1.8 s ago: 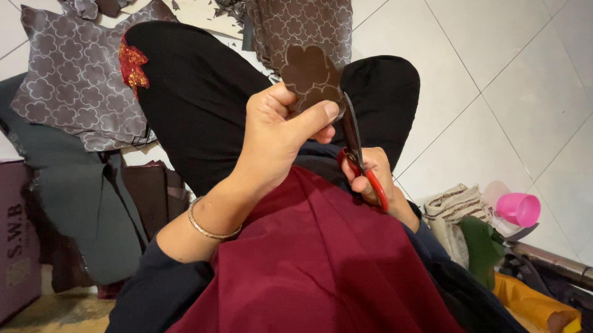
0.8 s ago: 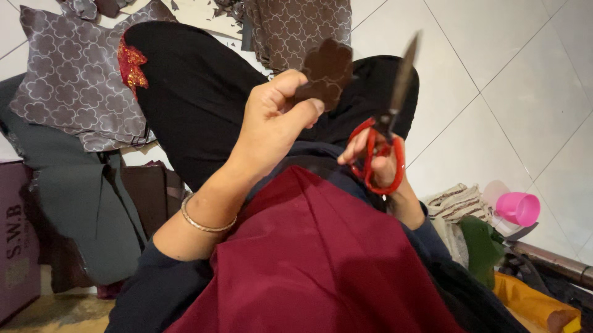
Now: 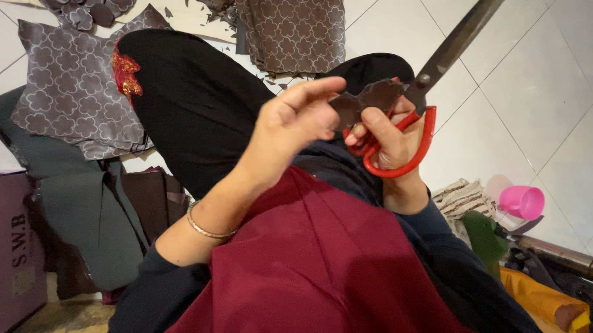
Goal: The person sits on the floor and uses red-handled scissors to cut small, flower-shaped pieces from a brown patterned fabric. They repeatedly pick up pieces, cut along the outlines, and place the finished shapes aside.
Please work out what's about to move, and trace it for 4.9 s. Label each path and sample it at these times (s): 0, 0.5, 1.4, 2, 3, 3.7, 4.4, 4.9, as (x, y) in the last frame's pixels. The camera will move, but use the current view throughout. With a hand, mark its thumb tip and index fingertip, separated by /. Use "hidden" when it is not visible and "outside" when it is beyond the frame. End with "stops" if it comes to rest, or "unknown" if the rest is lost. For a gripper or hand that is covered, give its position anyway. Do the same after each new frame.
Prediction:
red-handled scissors: (417, 95) (371, 123) (341, 150) (340, 151) (341, 152) (345, 145) (349, 143) (353, 145)
brown flower-shaped fabric piece: (365, 102) (309, 75) (293, 71) (295, 73) (298, 78) (300, 76) (302, 77) (306, 78)
left hand: (331, 112)/(341, 83) (298, 90)/(300, 75) (292, 91)/(286, 68) (299, 95)/(288, 67) (304, 96)/(289, 71) (305, 96)/(293, 63) (307, 93)/(298, 58) (306, 97)/(300, 61)
right hand: (372, 112)/(365, 111) (365, 155)/(345, 135) (337, 184)/(331, 163) (341, 187)/(332, 167) (340, 184)/(336, 170) (340, 173)/(351, 158) (338, 173)/(345, 154) (346, 176)/(364, 160)

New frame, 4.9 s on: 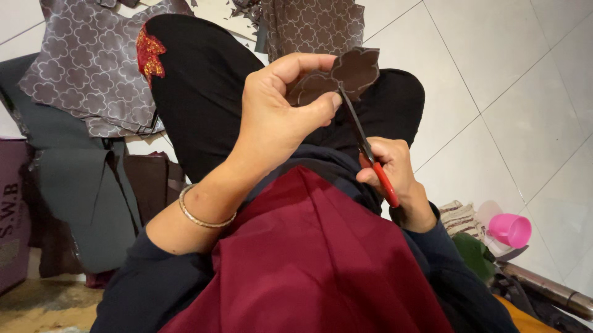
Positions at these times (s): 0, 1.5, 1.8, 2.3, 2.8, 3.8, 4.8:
red-handled scissors: (367, 152) (365, 151) (365, 150) (369, 149) (371, 149) (375, 153) (352, 157)
brown flower-shaped fabric piece: (337, 80) (337, 83) (335, 85) (336, 87) (331, 87) (332, 96) (316, 100)
left hand: (335, 98)/(334, 62) (341, 86)/(335, 95) (342, 90)/(335, 98) (343, 93)/(335, 103) (339, 93)/(328, 103) (343, 107)/(330, 114) (323, 107)/(320, 111)
right hand: (359, 180)/(375, 168) (359, 178)/(367, 172) (361, 175)/(367, 169) (365, 178)/(373, 167) (381, 182)/(371, 170) (383, 187)/(375, 173) (350, 168)/(353, 182)

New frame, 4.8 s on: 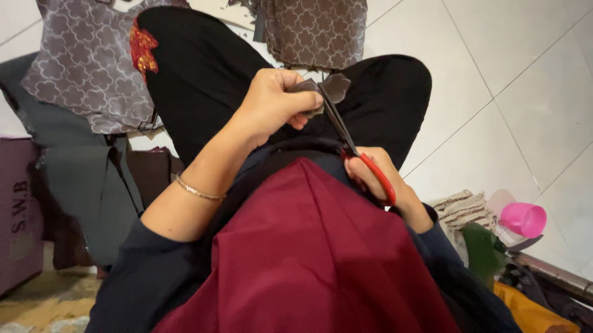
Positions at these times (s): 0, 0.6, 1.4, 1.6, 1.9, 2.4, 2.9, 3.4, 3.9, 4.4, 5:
red-handled scissors: (352, 149) (341, 142) (341, 147) (342, 147) (377, 120) (426, 108) (394, 121) (364, 147) (360, 147) stops
brown flower-shaped fabric piece: (312, 91) (295, 96) (291, 97) (293, 102) (311, 103) (360, 123) (341, 111) (334, 104) (332, 109) (329, 109) (325, 108)
left hand: (319, 98)/(316, 102) (301, 99)/(300, 104) (298, 103)/(296, 106) (303, 108)/(300, 110) (321, 115)/(314, 110) (342, 91)/(365, 112) (344, 102)/(347, 93) (341, 106)/(345, 82) (341, 113)/(333, 89) (336, 111)/(327, 92) (334, 109)/(325, 91)
right hand: (350, 160)/(354, 174) (344, 144)/(355, 171) (347, 154)/(351, 173) (348, 157)/(356, 173) (353, 144)/(351, 140) (381, 132)/(374, 131) (383, 159)/(360, 127) (367, 181)/(337, 144) (373, 188)/(336, 162) (377, 183)/(346, 171) (381, 179)/(355, 178)

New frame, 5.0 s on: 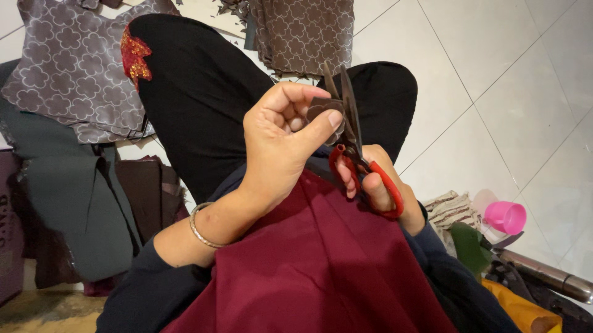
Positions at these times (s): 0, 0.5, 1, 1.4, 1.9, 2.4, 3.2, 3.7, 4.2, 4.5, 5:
red-handled scissors: (357, 153) (365, 144) (360, 154) (360, 154) (361, 157) (364, 158) (370, 158) (370, 156) (365, 156) stops
brown flower-shaped fabric piece: (325, 115) (319, 111) (312, 104) (316, 107) (318, 108) (320, 109) (322, 113) (325, 106) stops
left hand: (334, 116)/(325, 98) (328, 112)/(328, 96) (326, 107)/(318, 78) (329, 113)/(319, 79) (331, 115)/(323, 84) (333, 116)/(328, 87) (334, 124)/(337, 93) (338, 113)/(340, 72) (339, 115)/(339, 58) stops
right hand: (381, 182)/(353, 182) (379, 180)/(351, 160) (370, 185)/(346, 166) (371, 185)/(346, 169) (384, 186)/(359, 179) (386, 187)/(363, 180) (391, 187)/(377, 178) (393, 180)/(373, 182) (389, 178)/(367, 184) (384, 178)/(368, 184) (382, 180)/(368, 185)

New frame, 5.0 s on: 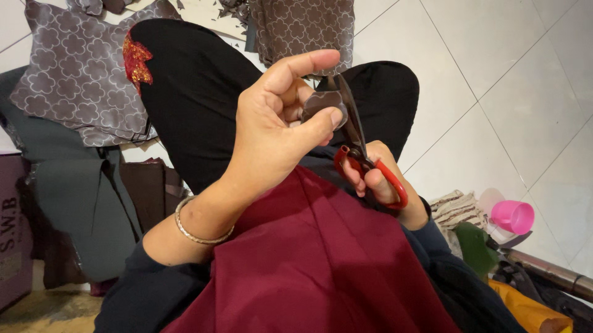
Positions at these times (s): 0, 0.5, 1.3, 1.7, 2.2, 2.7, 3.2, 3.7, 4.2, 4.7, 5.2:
red-handled scissors: (359, 153) (359, 152) (361, 153) (365, 153) (376, 80) (360, 69) (368, 67) (402, 97) stops
brown flower-shaped fabric piece: (324, 106) (324, 109) (323, 111) (322, 110) (334, 90) (318, 87) (266, 60) (151, 22) (125, 16) hidden hidden
left hand: (335, 114)/(334, 58) (336, 119)/(336, 56) (335, 122)/(339, 50) (333, 120)/(339, 46) (329, 90)/(325, 83) (299, 72)/(314, 75) (248, 52)/(260, 43) (142, 37)/(135, 11) (111, 25)/(106, 2) outside (306, 99)/(297, 81)
right hand: (379, 179)/(367, 185) (379, 180)/(367, 186) (379, 176)/(368, 185) (384, 173)/(377, 187) (343, 109)/(345, 102) (333, 87)/(334, 90) (349, 77)/(344, 84) (386, 100)/(381, 107) (393, 99)/(385, 108) (390, 97)/(384, 107) (387, 96)/(381, 105)

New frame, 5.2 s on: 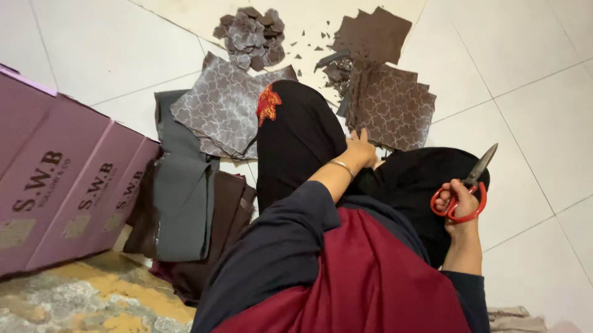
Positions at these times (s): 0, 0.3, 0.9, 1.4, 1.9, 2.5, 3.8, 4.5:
red-handled scissors: (469, 184) (468, 184) (468, 185) (465, 187) (447, 164) (481, 174) (457, 185) (422, 190)
brown flower-shaped fabric piece: hidden hidden hidden (382, 141) (419, 165) (441, 169) (408, 162) (403, 163)
left hand: (377, 163)/(373, 146) (371, 155)/(370, 143) (368, 162)/(370, 143) (383, 150)/(384, 138) (406, 155)/(429, 150) (421, 271)/(462, 280) (404, 169)/(413, 158) (409, 166)/(404, 170)
right hand: (455, 179)/(447, 186) (454, 181)/(446, 187) (453, 181)/(446, 187) (453, 178)/(444, 184) (428, 168)/(415, 169) (434, 175)/(442, 171) (436, 199)/(424, 188) (433, 222)/(396, 197)

